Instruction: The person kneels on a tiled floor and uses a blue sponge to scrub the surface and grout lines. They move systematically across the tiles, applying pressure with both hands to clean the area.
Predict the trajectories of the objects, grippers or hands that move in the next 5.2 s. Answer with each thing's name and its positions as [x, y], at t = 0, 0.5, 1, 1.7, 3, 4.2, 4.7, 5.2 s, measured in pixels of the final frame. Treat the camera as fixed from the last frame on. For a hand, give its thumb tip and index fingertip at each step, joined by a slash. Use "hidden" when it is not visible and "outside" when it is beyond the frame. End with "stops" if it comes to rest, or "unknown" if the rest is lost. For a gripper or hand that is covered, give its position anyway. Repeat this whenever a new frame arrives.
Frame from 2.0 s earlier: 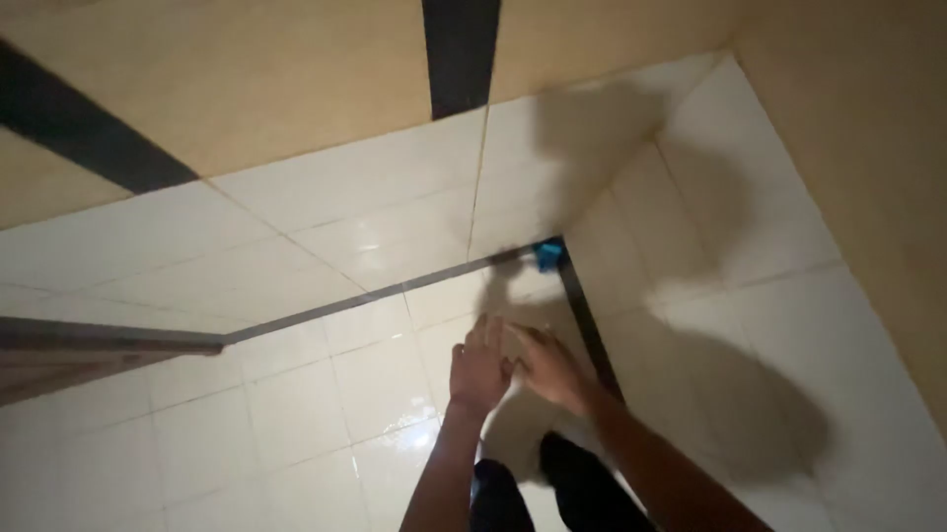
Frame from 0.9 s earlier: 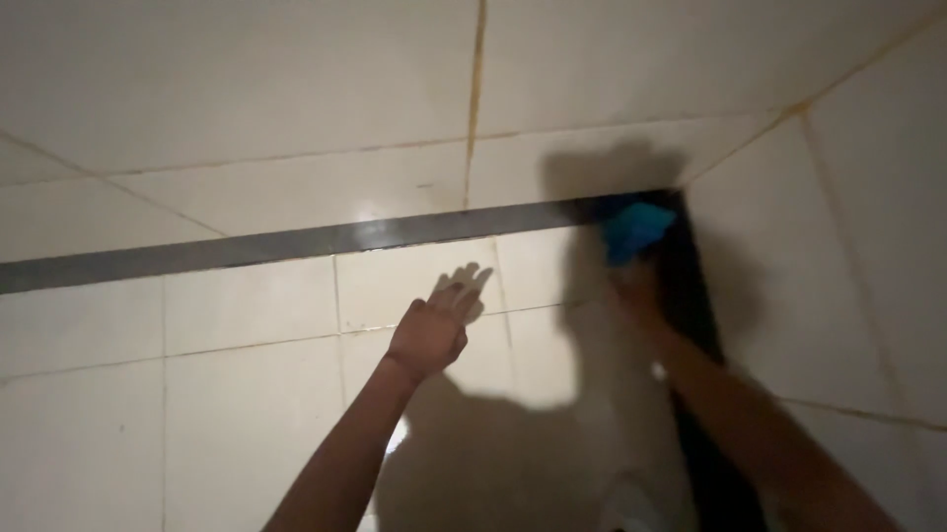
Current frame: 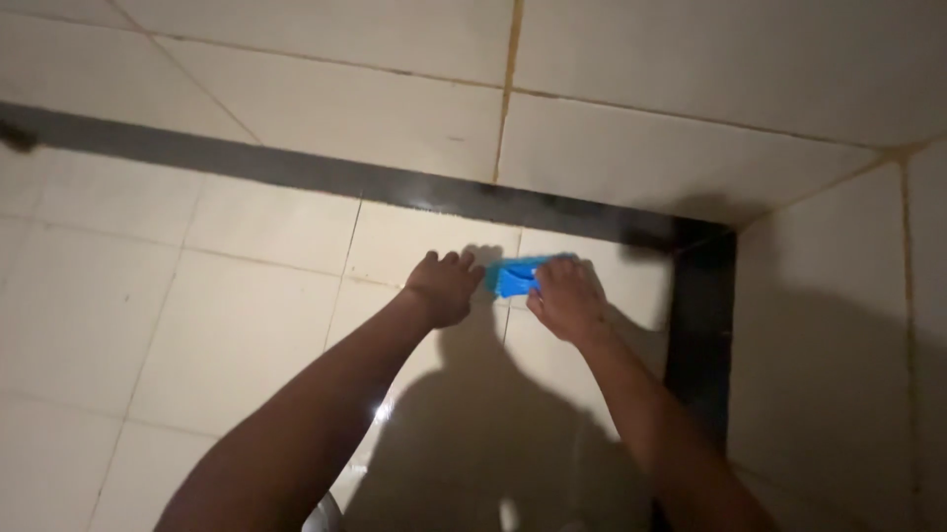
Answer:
blue scrub brush: [524, 276] [467, 354] [542, 360] outside outside outside outside outside
left hand: [462, 305]/[474, 272] [478, 271]/[488, 259] [554, 393]/[593, 352] outside outside [637, 463]/[671, 449] [689, 461]/[705, 462] [678, 426]/[692, 421]
right hand: [533, 290]/[545, 268] [511, 357]/[519, 335] [655, 409]/[687, 392] outside outside outside outside outside/[711, 502]

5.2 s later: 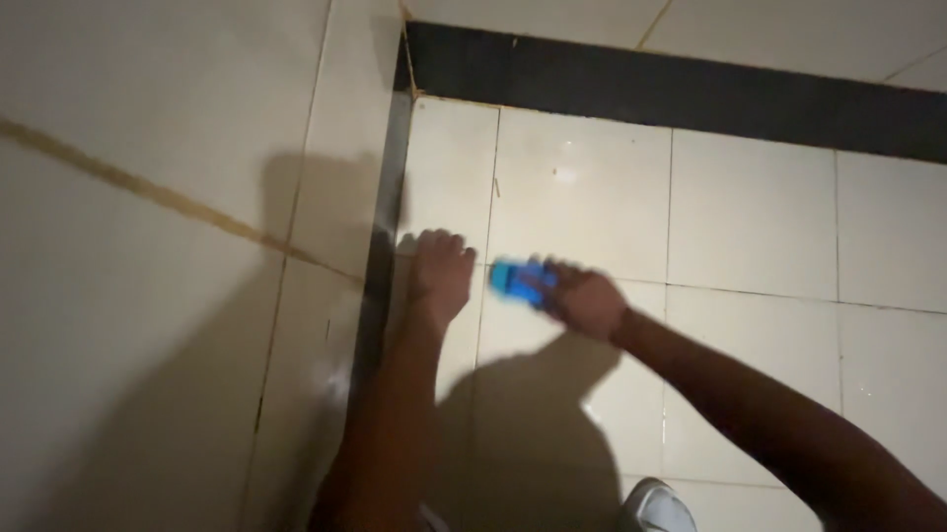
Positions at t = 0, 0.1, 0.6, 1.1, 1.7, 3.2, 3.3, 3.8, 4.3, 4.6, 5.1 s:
blue scrub brush: [525, 282] [501, 349] [514, 307] [526, 288] [491, 289] [498, 185] [484, 210] [518, 244] [520, 303] [508, 318] [501, 303]
left hand: [460, 273]/[463, 258] [443, 275]/[446, 256] [449, 287]/[451, 283] [446, 285]/[449, 279] [446, 269]/[443, 271] [460, 286]/[449, 285] [458, 281]/[449, 283] [459, 324]/[456, 274] [435, 283]/[426, 272] [431, 314]/[424, 278] [420, 292]/[422, 273]
right hand: [539, 307]/[520, 272] [527, 366]/[491, 352] [536, 325]/[508, 297] [541, 311]/[521, 276] [511, 312]/[483, 279] [518, 203]/[510, 162] [500, 235]/[480, 193] [530, 275]/[512, 231] [544, 328]/[517, 291] [530, 343]/[506, 311] [521, 328]/[493, 294]

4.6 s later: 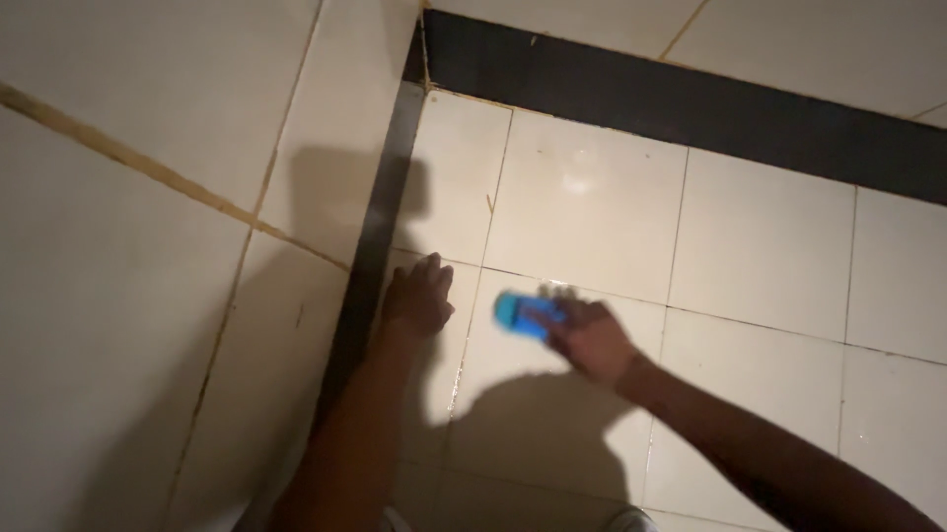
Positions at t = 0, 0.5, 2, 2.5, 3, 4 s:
blue scrub brush: [530, 315] [525, 300] [513, 331] [563, 214] [507, 175] [502, 223]
left hand: [450, 307]/[445, 270] [439, 284]/[442, 265] [446, 287]/[444, 270] [468, 313]/[457, 262] [480, 302]/[458, 269] [459, 284]/[448, 250]
right hand: [550, 341]/[529, 308] [543, 326]/[517, 289] [530, 353]/[504, 319] [576, 242]/[569, 195] [526, 203]/[506, 155] [519, 244]/[502, 200]

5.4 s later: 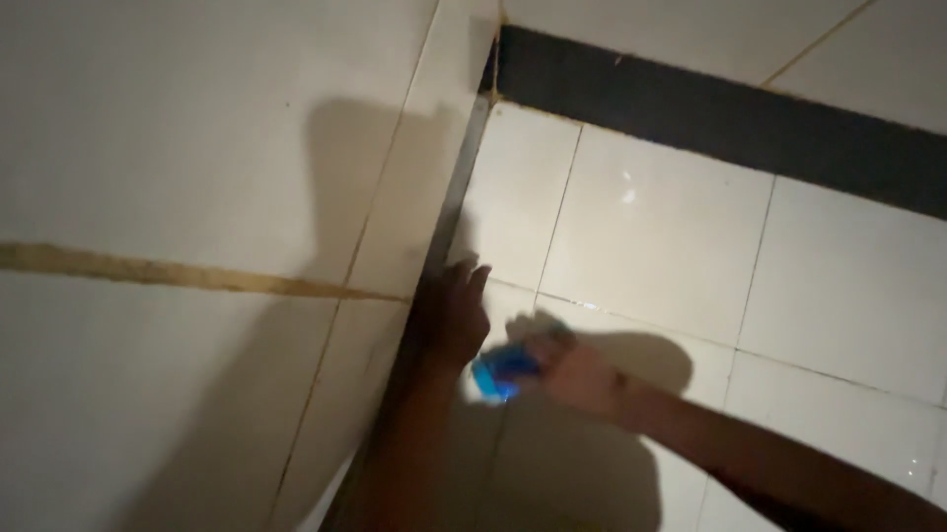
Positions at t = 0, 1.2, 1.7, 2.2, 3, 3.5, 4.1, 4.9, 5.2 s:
blue scrub brush: [507, 369] [539, 304] [557, 298] [527, 193] [526, 168] [524, 241] [553, 396] [569, 317] [595, 289]
left hand: [480, 300]/[483, 271] [505, 322]/[514, 281] [526, 303]/[532, 270] [499, 184]/[497, 161] [502, 154]/[498, 148] [504, 235]/[502, 230] [525, 303]/[516, 300] [554, 316]/[555, 285] [574, 292]/[577, 261]
right hand: [539, 378]/[504, 374] [561, 327]/[540, 272] [583, 321]/[573, 272] [560, 214]/[551, 159] [563, 184]/[550, 141] [545, 266]/[554, 217] [570, 415]/[564, 384] [584, 336]/[586, 299] [609, 313]/[604, 266]

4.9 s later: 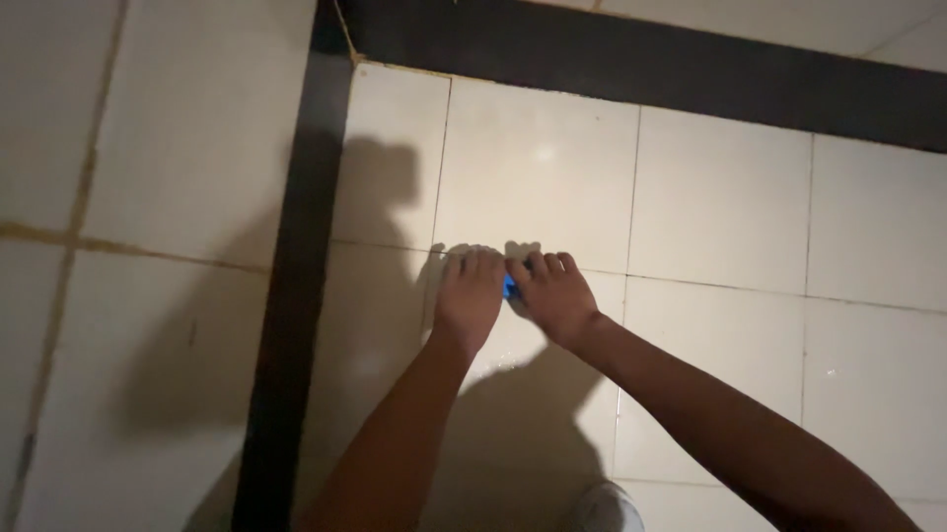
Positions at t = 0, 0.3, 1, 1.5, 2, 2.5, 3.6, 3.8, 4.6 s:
blue scrub brush: [507, 285] [525, 253] [547, 187] [606, 293] [626, 349] [576, 387] [537, 256] [504, 364] [565, 401]
left hand: [493, 288]/[489, 257] [507, 261]/[505, 230] [535, 210]/[527, 163] [587, 299]/[595, 264] [609, 351]/[621, 330] [562, 404]/[575, 368] [460, 276]/[443, 244] [464, 278]/[451, 252] [510, 297]/[519, 285]
right hand: [525, 301]/[520, 264] [542, 275]/[528, 230] [561, 205]/[550, 162] [618, 312]/[620, 272] [651, 371]/[644, 336] [586, 410]/[589, 374] [559, 296]/[546, 241] [555, 382]/[507, 358] [608, 432]/[562, 401]

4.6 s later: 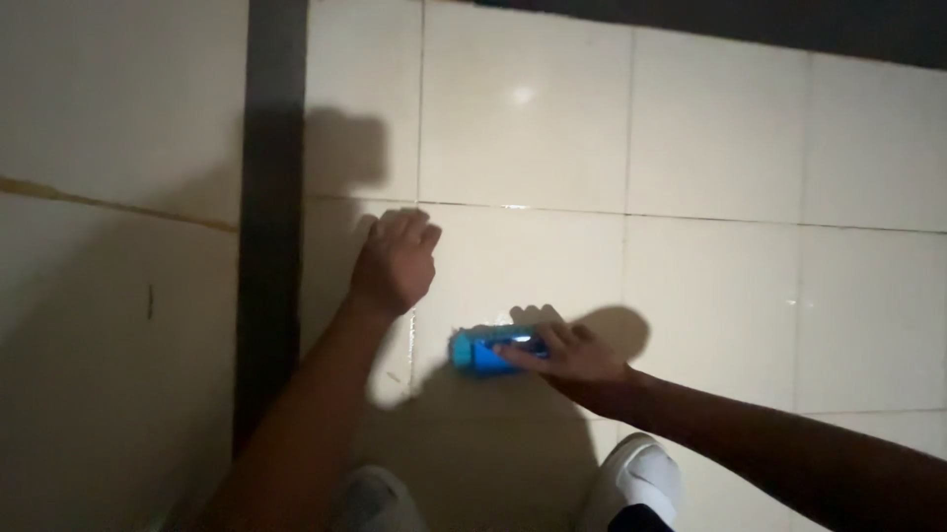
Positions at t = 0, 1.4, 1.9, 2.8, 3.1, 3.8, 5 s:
blue scrub brush: [500, 350] [539, 327] [547, 321] [490, 129] [453, 79] [406, 91] [516, 290]
left hand: [421, 256]/[429, 241] [465, 259]/[470, 234] [460, 214]/[458, 179] [433, 261]/[420, 224] [424, 263]/[408, 224] [414, 264]/[397, 228] [408, 264]/[394, 226]
right hand: [548, 370]/[495, 352] [562, 356]/[545, 314] [569, 348]/[571, 310] [537, 149]/[536, 98] [486, 118]/[497, 51] [446, 113]/[422, 47] [535, 315]/[529, 272]

